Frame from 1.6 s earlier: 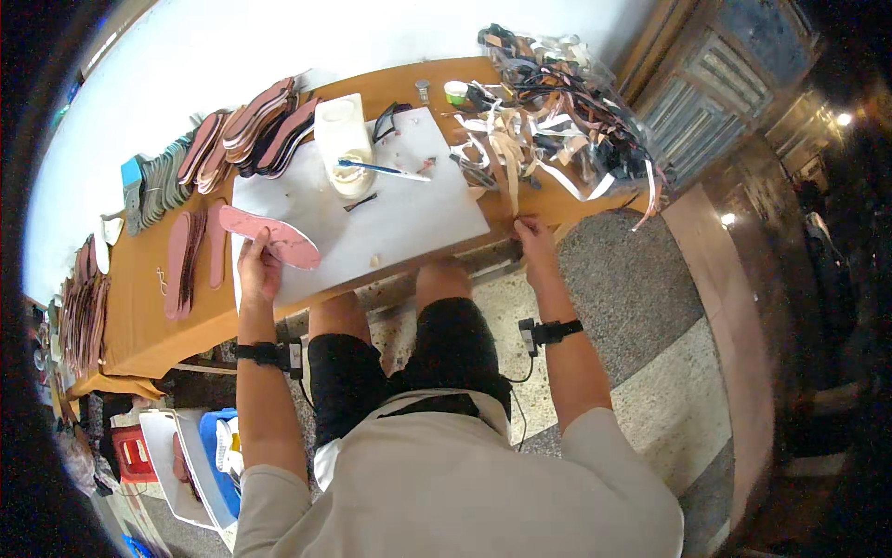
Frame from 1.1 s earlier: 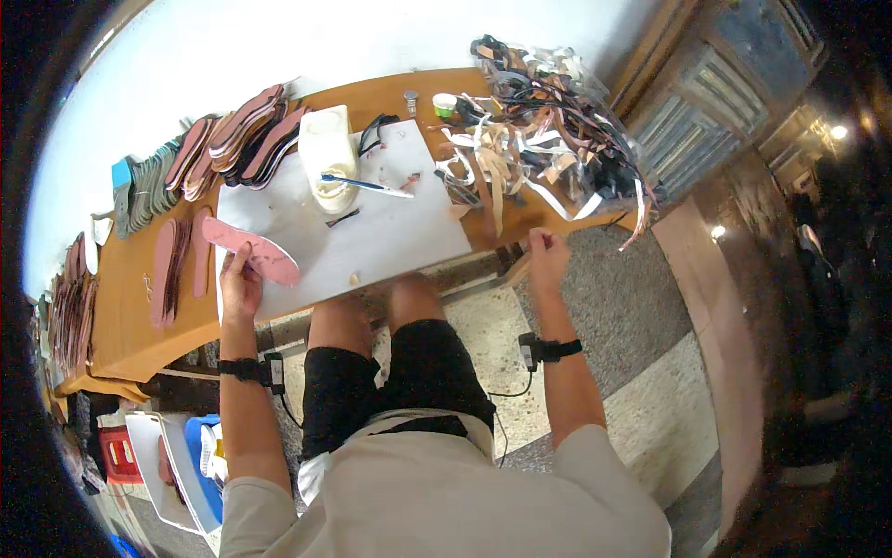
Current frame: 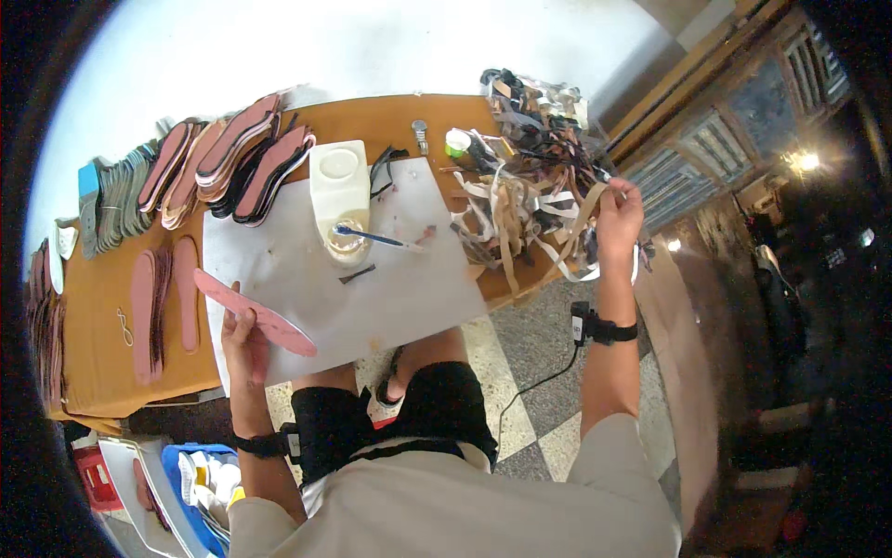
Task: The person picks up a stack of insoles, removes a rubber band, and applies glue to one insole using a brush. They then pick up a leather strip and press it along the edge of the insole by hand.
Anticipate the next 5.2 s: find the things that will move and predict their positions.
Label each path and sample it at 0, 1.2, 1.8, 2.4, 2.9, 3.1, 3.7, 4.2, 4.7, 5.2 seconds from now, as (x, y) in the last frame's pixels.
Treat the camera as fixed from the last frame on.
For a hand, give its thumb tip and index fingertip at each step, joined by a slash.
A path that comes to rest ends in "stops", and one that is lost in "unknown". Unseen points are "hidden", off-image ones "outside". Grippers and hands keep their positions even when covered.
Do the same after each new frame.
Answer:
pink insole with printed lettering: (256, 314) (244, 331) (273, 338) (276, 337) (273, 331) (273, 335) (280, 327) (290, 328) stops
tan leather strip: (585, 213) (496, 295) (490, 288) (399, 276) (390, 278) (362, 285) (329, 300) (329, 309) (337, 306) (340, 309)
left hand: (248, 312)/(241, 284) (235, 329)/(225, 296) (270, 340)/(246, 297) (277, 339)/(259, 309) (274, 332)/(259, 302) (277, 336)/(261, 305) (286, 328)/(263, 304) (294, 329)/(273, 304) (298, 326)/(274, 303) (301, 327)/(275, 303)
right hand: (605, 189)/(603, 188) (506, 294)/(472, 256) (462, 294)/(447, 291) (419, 293)/(400, 288) (388, 291)/(380, 289) (380, 294)/(367, 287) (350, 304)/(337, 292) (346, 312)/(335, 302) (354, 310)/(341, 298) (354, 314)/(343, 302)

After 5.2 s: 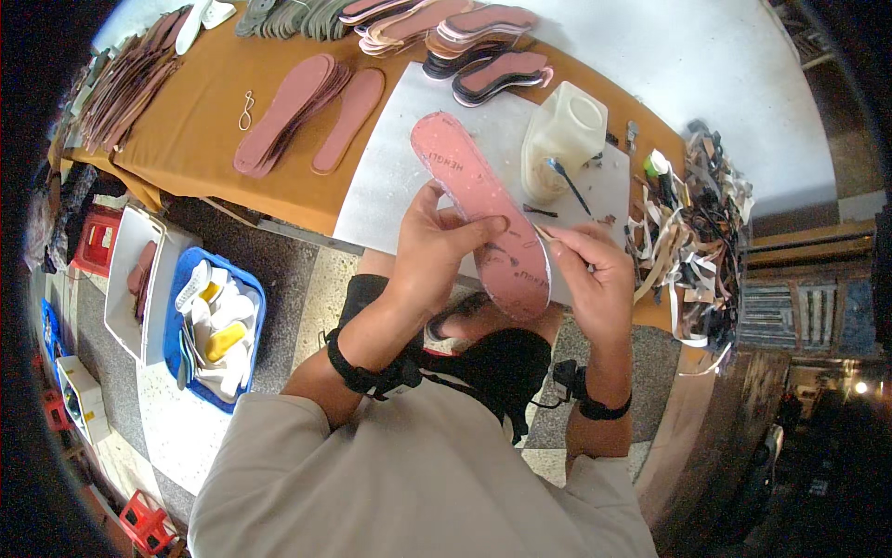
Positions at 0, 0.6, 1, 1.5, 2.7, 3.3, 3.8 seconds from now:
tan leather strip: (545, 233) (548, 233) (548, 239) (546, 250) (556, 260) (550, 271) (542, 263)
left hand: (499, 223)/(473, 185) (505, 226)/(477, 188) (505, 228)/(478, 191) (505, 230)/(476, 190) (516, 243)/(482, 189) stops
right hand: (557, 246)/(551, 229) (561, 249)/(556, 231) (560, 254)/(553, 236) (556, 261)/(550, 241) (565, 255)/(555, 257) (552, 270)/(551, 258) (542, 262)/(549, 256)

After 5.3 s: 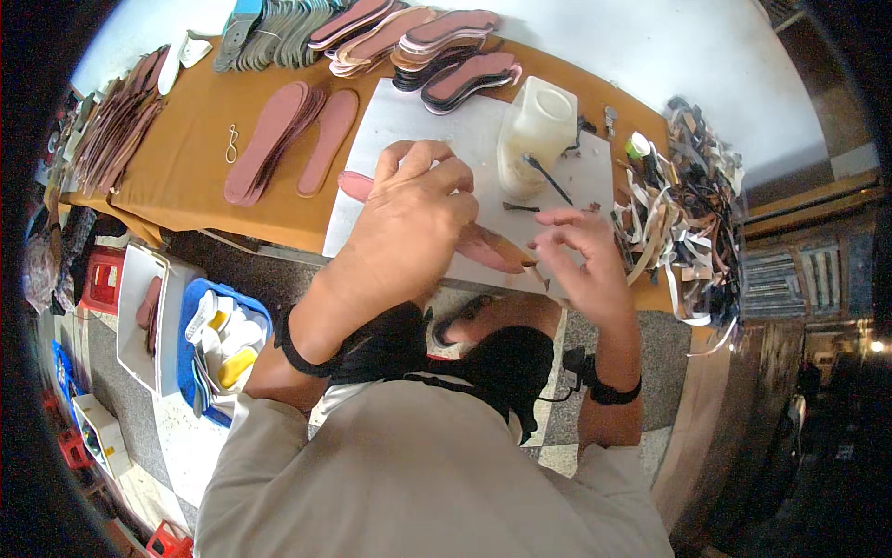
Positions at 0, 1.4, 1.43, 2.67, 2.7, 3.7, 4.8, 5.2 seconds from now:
pink insole with printed lettering: (463, 240) (450, 236) (450, 236) (436, 231) (436, 230) (451, 244) (465, 234) (463, 231)
tan leather strip: (521, 258) (522, 252) (522, 252) (519, 273) (518, 273) (519, 250) (511, 243) (503, 240)
left hand: (457, 230)/(464, 217) (436, 214)/(443, 209) (436, 215)/(443, 210) (426, 217)/(431, 209) (424, 217)/(431, 208) (432, 231)/(441, 225) (457, 217)/(459, 218) (453, 217)/(458, 213)
right hand: (539, 250)/(543, 240) (546, 260)/(540, 251) (546, 260)/(539, 251) (536, 283)/(539, 275) (534, 283)/(538, 275) (543, 259)/(542, 258) (523, 255)/(524, 250) (514, 253)/(517, 246)

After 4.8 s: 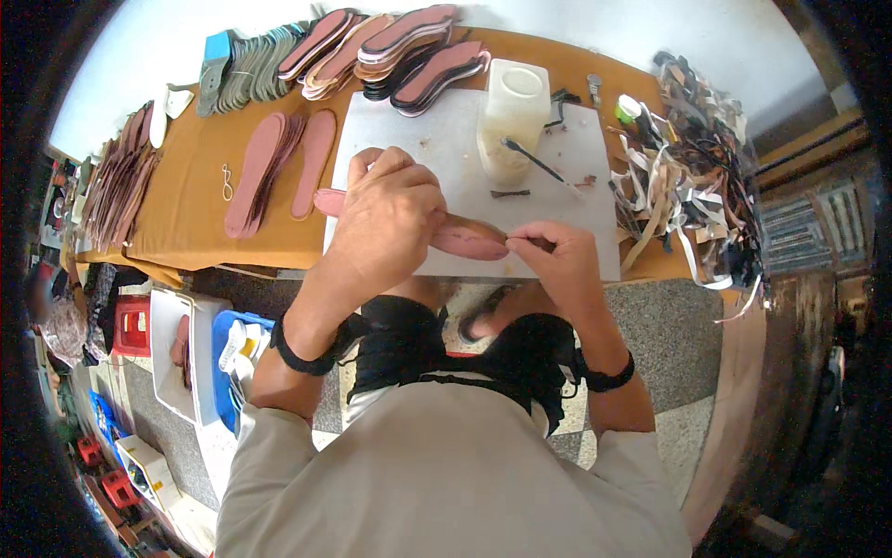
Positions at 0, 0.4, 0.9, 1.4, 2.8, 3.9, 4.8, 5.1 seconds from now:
pink insole with printed lettering: (443, 232) (442, 229) (457, 241) (375, 211) (441, 267) (388, 276) (449, 275) (459, 270)
tan leather strip: (496, 233) (488, 230) (489, 234) (502, 236) (499, 247) (457, 235) (500, 228) (519, 223)
left hand: (432, 216)/(434, 217) (430, 217)/(434, 212) (451, 228)/(456, 218) (478, 239)/(487, 224) (437, 248)/(448, 232) (402, 241)/(404, 233) (459, 239)/(457, 233) (480, 231)/(481, 225)
right hand: (514, 242)/(515, 237) (505, 242)/(507, 234) (510, 243)/(515, 238) (513, 239)/(518, 231) (530, 245)/(529, 244) (494, 237)/(496, 237) (529, 243)/(533, 240) (542, 240)/(546, 234)

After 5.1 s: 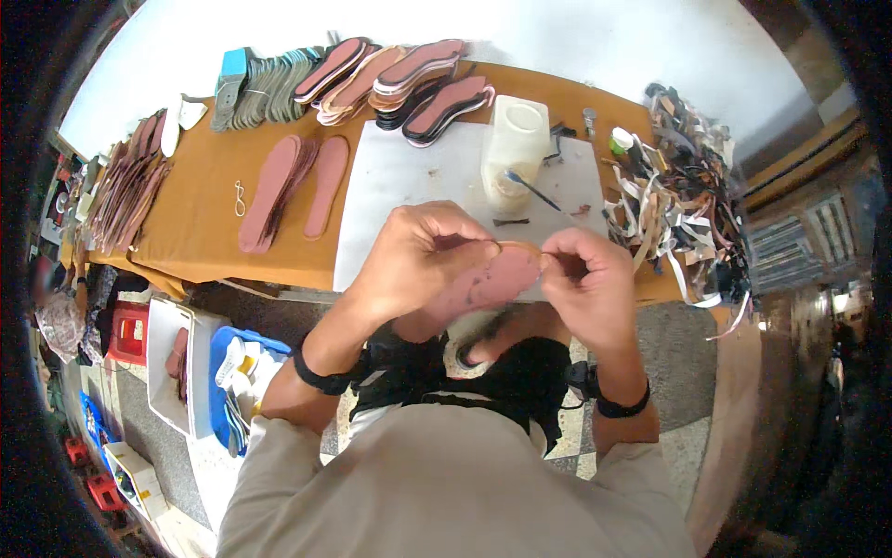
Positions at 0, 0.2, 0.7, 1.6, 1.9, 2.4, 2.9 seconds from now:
pink insole with printed lettering: (467, 287) (471, 290) (477, 275) (457, 267) (461, 267) (467, 272) (482, 288)
tan leather strip: (521, 246) (519, 257) (521, 240) (502, 226) stops
left hand: (487, 252)/(487, 247) (499, 257)/(505, 251) (503, 234)/(503, 233) (470, 207)/(473, 213) (471, 200)/(474, 207) (475, 203)/(477, 212) (499, 223)/(500, 219)
right hand: (541, 260)/(545, 255) (532, 265)/(537, 256) (535, 243)/(539, 241) (518, 233)/(522, 237) (514, 234)/(517, 237) (512, 238)/(516, 238) (505, 236)/(509, 233)

